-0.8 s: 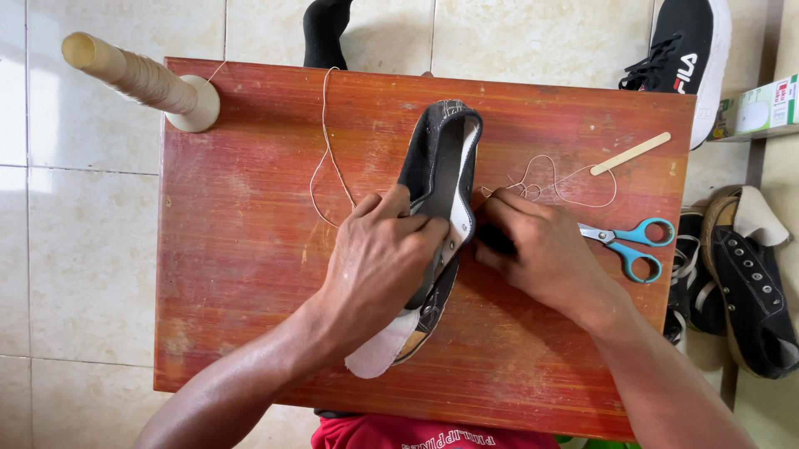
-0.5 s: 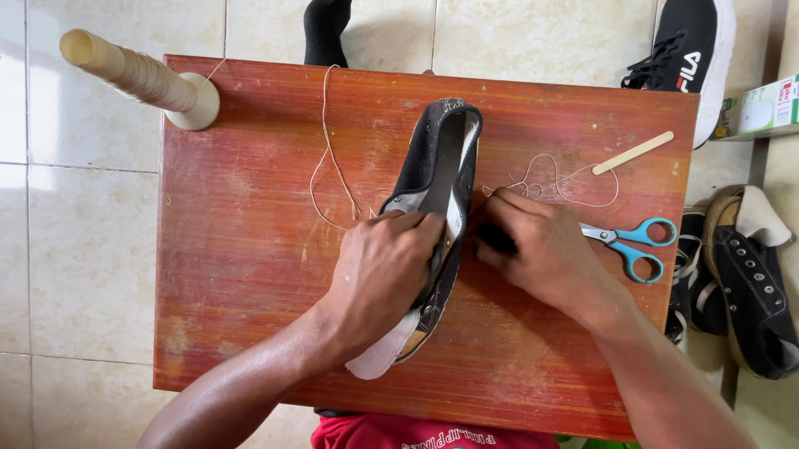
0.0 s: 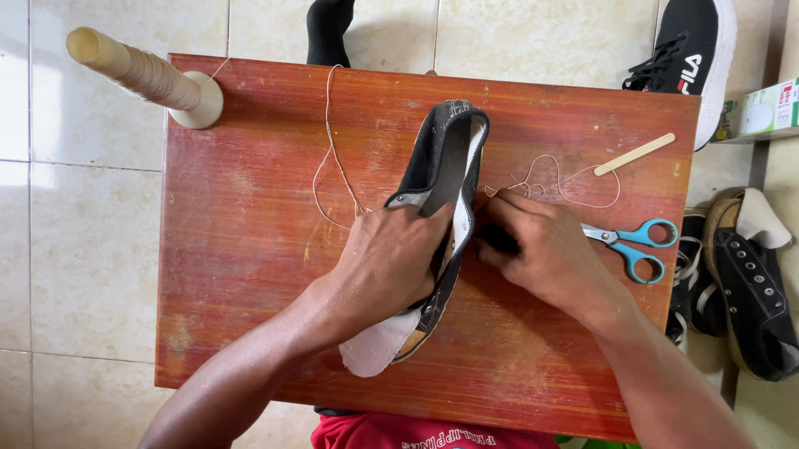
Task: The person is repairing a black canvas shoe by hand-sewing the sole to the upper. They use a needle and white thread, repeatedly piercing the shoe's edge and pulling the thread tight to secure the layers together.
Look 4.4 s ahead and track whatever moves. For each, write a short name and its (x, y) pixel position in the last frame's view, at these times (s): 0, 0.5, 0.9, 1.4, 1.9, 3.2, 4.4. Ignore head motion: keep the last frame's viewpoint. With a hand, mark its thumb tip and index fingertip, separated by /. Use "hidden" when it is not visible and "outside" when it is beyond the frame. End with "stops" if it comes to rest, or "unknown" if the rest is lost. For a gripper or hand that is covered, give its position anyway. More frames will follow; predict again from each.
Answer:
black-handled sewing awl: (496, 236) (498, 240) (547, 239) (515, 238) (532, 229) (507, 245) (667, 243)
white thread: (514, 191) (515, 193) (491, 223) (487, 226) (488, 223) (489, 217) (541, 232)
left hand: (428, 257)/(436, 234) (417, 252)/(427, 233) (409, 241)/(424, 226) (419, 251)/(442, 208) (417, 250)/(446, 209) (420, 251)/(424, 233) (499, 261)/(495, 255)
right hand: (477, 251)/(489, 229) (483, 253)/(497, 232) (499, 271)/(532, 247) (499, 249)/(506, 228) (492, 230)/(497, 233) (485, 254)/(495, 250) (680, 222)/(655, 233)

